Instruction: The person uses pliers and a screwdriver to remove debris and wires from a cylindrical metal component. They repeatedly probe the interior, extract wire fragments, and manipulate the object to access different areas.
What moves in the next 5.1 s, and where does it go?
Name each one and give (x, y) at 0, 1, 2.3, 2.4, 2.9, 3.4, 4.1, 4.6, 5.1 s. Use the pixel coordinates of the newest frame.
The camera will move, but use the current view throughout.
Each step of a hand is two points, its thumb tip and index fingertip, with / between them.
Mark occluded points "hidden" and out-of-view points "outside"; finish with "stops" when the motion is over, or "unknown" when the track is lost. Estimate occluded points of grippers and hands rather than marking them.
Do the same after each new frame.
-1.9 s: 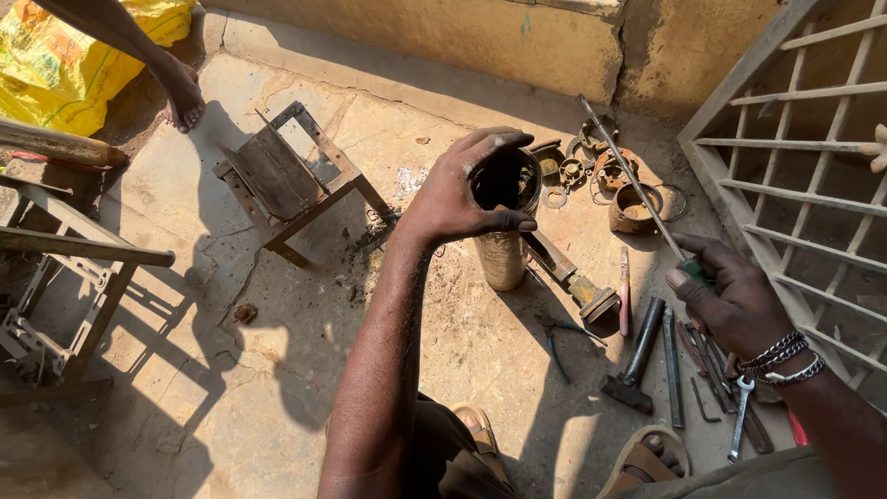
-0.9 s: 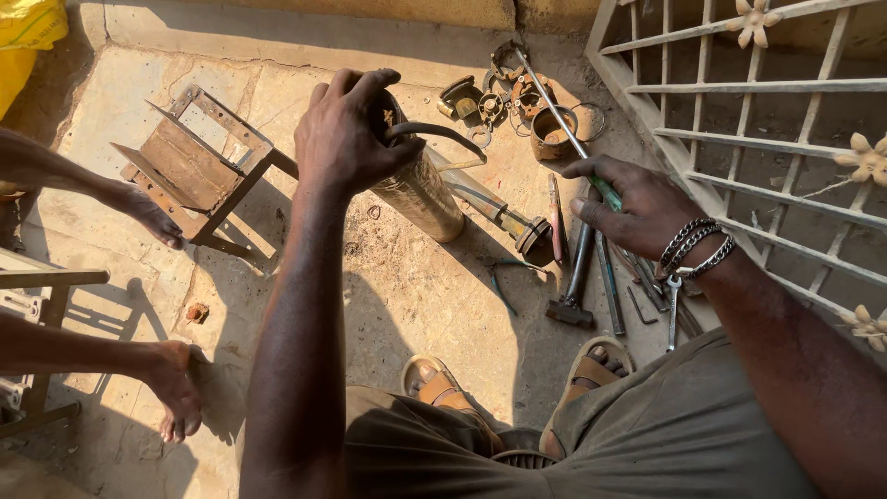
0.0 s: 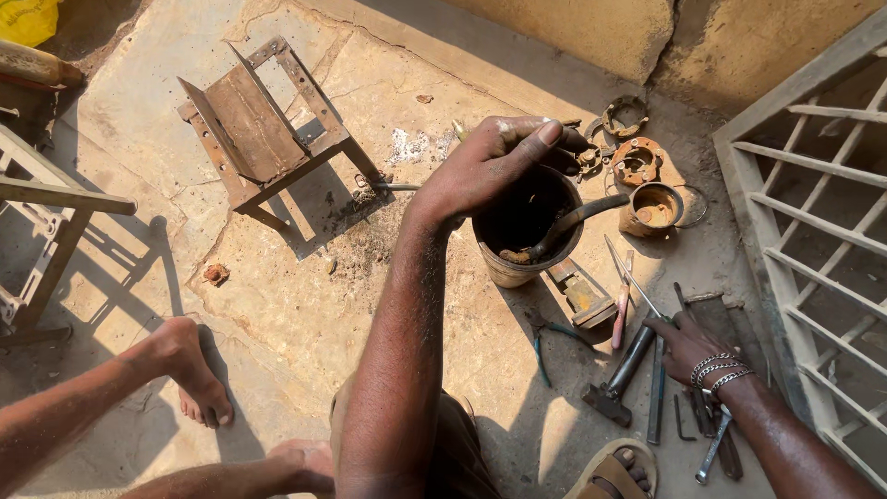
cylindrical metal motor casing: (524, 233) (515, 209) (489, 258) (482, 256) (483, 255) (483, 251) (484, 250) (475, 259) (467, 269)
pink-handled pliers: (622, 302) (617, 296) (623, 161) (622, 163) (612, 187) (674, 178) (657, 145) (604, 192) (614, 196)
left hand: (555, 129)/(578, 143) (542, 115)/(556, 128) (479, 138)/(499, 131) (475, 138)/(493, 131) (471, 139)/(484, 132) (465, 139)/(478, 124) (457, 127)/(439, 88) (450, 136)/(454, 115) (455, 143)/(460, 127)
right hand: (669, 357)/(644, 317) (597, 297)/(594, 298) (605, 213)/(593, 158) (601, 221)/(593, 164) (589, 247)/(576, 191) (657, 271)/(649, 241) (720, 203)/(676, 137) (563, 263)/(561, 196) (643, 262)/(650, 233)

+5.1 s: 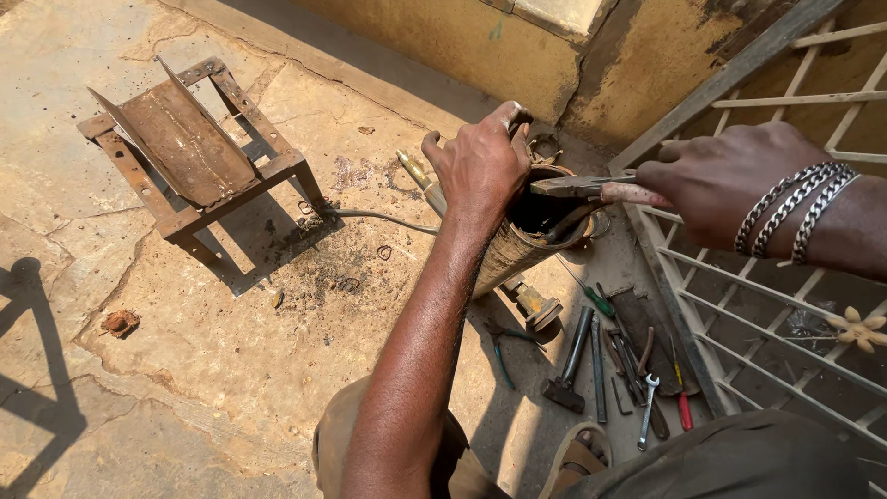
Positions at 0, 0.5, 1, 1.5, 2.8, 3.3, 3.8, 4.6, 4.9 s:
cylindrical metal motor casing: (527, 243) (539, 233) (538, 243) (517, 251) (542, 231) (548, 229) (548, 224) (551, 220) (545, 236)
long green-handled screwdriver: (585, 287) (585, 287) (585, 287) (585, 287) (585, 287) (585, 287) (585, 287) (585, 287) (622, 258)
pink-handled pliers: (603, 190) (620, 201) (614, 187) (595, 185) (609, 241) (572, 299) stops
left hand: (523, 129)/(521, 118) (539, 120)/(533, 109) (534, 130)/(528, 122) (552, 141)/(540, 132) (559, 125)/(549, 103) (568, 134)/(560, 118) (566, 136)/(559, 124) (574, 132)/(566, 125) (566, 141)/(556, 127)
right hand: (688, 213)/(687, 193) (691, 223)/(648, 208) (679, 211)/(684, 166) (646, 205)/(664, 177) (624, 263)/(602, 219) (583, 308)/(580, 284) (588, 351)/(589, 343) (595, 281)/(605, 273) (640, 271)/(644, 254)

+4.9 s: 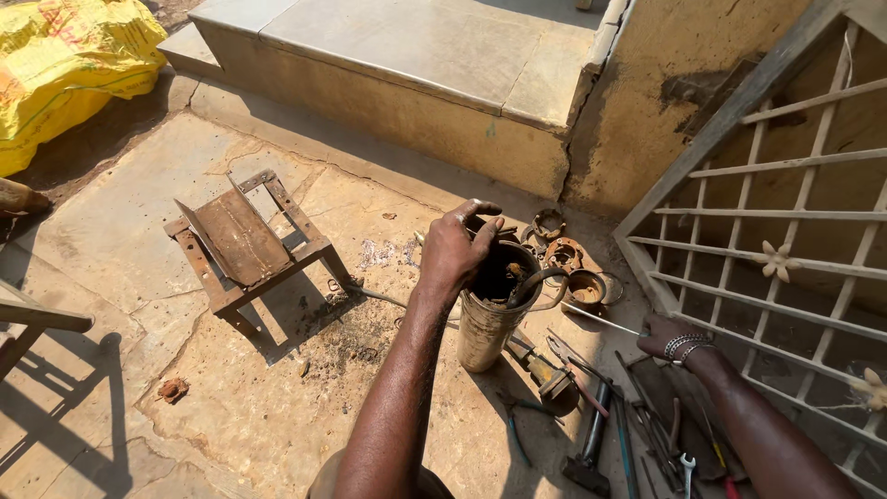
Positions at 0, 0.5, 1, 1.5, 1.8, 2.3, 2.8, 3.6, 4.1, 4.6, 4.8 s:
cylindrical metal motor casing: (493, 305) (499, 337) (505, 314) (509, 302) (507, 309) (505, 306) (501, 314) (503, 308) stops
long green-handled screwdriver: (624, 328) (698, 330) (701, 341) (627, 315) (613, 319) (613, 337) (615, 351) (607, 333) (581, 361) (590, 376) (590, 376)
long dark electrical cable: (391, 298) (400, 335) (554, 231) (482, 248) (496, 248) (500, 229) (492, 227) (500, 234) (632, 233) stops
left hand: (501, 218)/(495, 207) (543, 255)/(534, 249) (520, 215)/(520, 222) (436, 198)/(448, 207) (489, 227)/(504, 201) (478, 223)/(493, 205) (476, 227)/(478, 201) (483, 227)/(494, 216) (543, 279)/(514, 266) (548, 265)/(526, 267) (536, 263)/(530, 259)
right hand: (631, 340)/(637, 323) (826, 410)/(781, 356) (828, 408)/(784, 367) (711, 366)/(680, 337) (697, 370)/(675, 334) (703, 411)/(652, 352) (699, 449)/(662, 380) (649, 397)/(637, 373) (613, 390)/(611, 366) (611, 376)/(598, 351) (613, 384)/(598, 359)

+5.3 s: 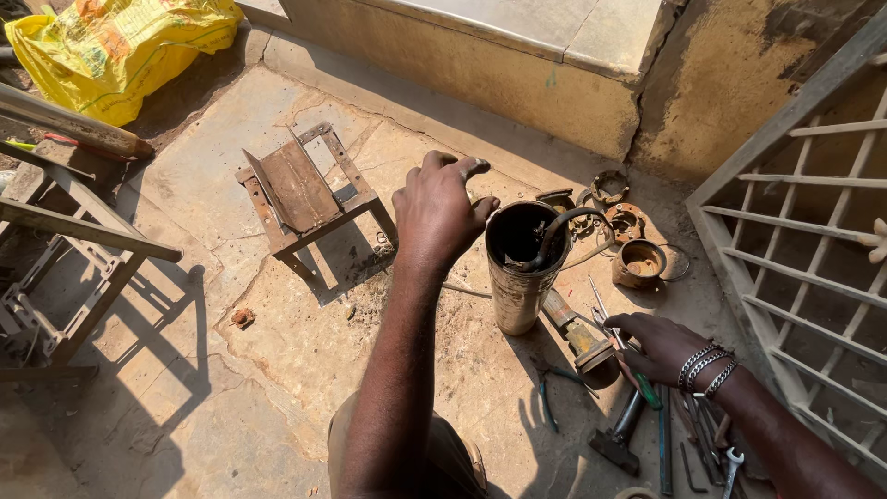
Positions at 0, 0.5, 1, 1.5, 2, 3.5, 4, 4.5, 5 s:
long dark electrical cable: (585, 212) (561, 212) (545, 208) (509, 123) (399, 122) (535, 100) (415, 258) (431, 247) (459, 280)
left hand: (499, 204)/(481, 172) (545, 237)/(525, 223) (541, 221)/(518, 208) (531, 150)/(531, 161) (444, 115)/(469, 121) outside (325, 219)/(350, 227) (416, 247)/(389, 241) (448, 275)/(444, 254)
right hand: (621, 354)/(610, 324) (606, 348)/(597, 321) (605, 348)/(592, 320) (605, 351)/(594, 322) (609, 354)/(599, 325) (590, 322)/(584, 259) (679, 337)/(677, 288) (687, 360)/(692, 326) (616, 417)/(613, 402)

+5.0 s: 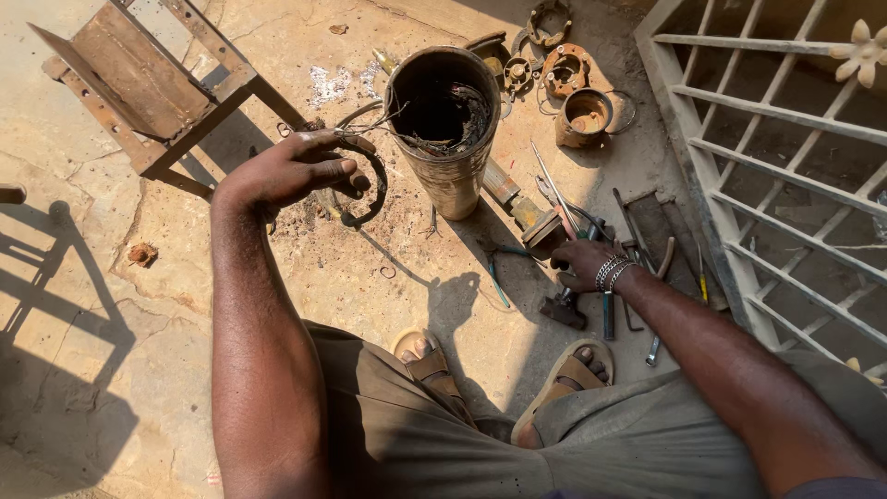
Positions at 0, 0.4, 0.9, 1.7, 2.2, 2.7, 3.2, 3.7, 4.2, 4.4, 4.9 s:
teal-handled wire cutters: (498, 265) (498, 263) (494, 273) (389, 186) (373, 180) (374, 180) (399, 198) (545, 208) (484, 72) (627, 20) outside
long dark electrical cable: (363, 173) (395, 105) (392, 130) (398, 110) (401, 118) (401, 124) (393, 135) (285, 184) stops
left hand: (357, 166)/(349, 138) (344, 179)/(348, 162) (257, 164)/(280, 160) (255, 169)/(277, 177) (263, 175)/(283, 178) (258, 179)/(278, 189) (267, 178)/(278, 181) (378, 145)/(362, 97) outside outside outside
right hand: (560, 279)/(556, 266) (488, 302)/(496, 252) (487, 307)/(483, 280) (356, 275)/(320, 202) (336, 265)/(302, 206) (332, 248)/(321, 206) (332, 243)/(364, 229) (495, 242)/(500, 227) (449, 105)/(466, 61) (532, 62)/(562, 37) (571, 1)/outside

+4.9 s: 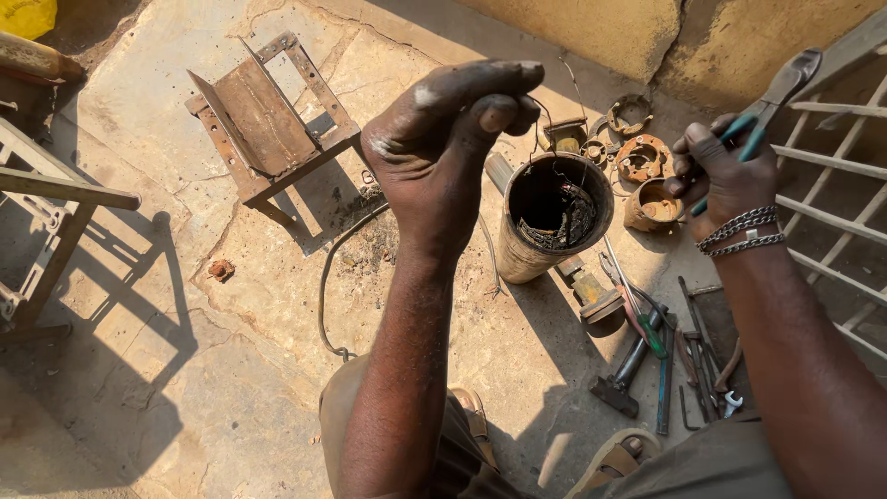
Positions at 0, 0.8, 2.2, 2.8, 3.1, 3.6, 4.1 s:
cylindrical metal motor casing: (549, 219) (549, 219) (564, 225) (554, 262) (560, 269) (566, 254) (560, 208)
teal-handled wire cutters: (762, 115) (743, 97) hidden (563, 208) stops
left hand: (514, 105)/(502, 61) (454, 126)/(457, 137) (570, 260)/(563, 248) (522, 294)/(532, 233) (521, 294)/(533, 254) (533, 277)/(531, 260) (537, 269)/(539, 214)
right hand: (693, 127)/(718, 124) (662, 119)/(694, 98) (607, 269)/(625, 190) (563, 319)/(583, 263) (567, 326)/(587, 269) (574, 323)/(593, 244) (569, 272)/(590, 202)

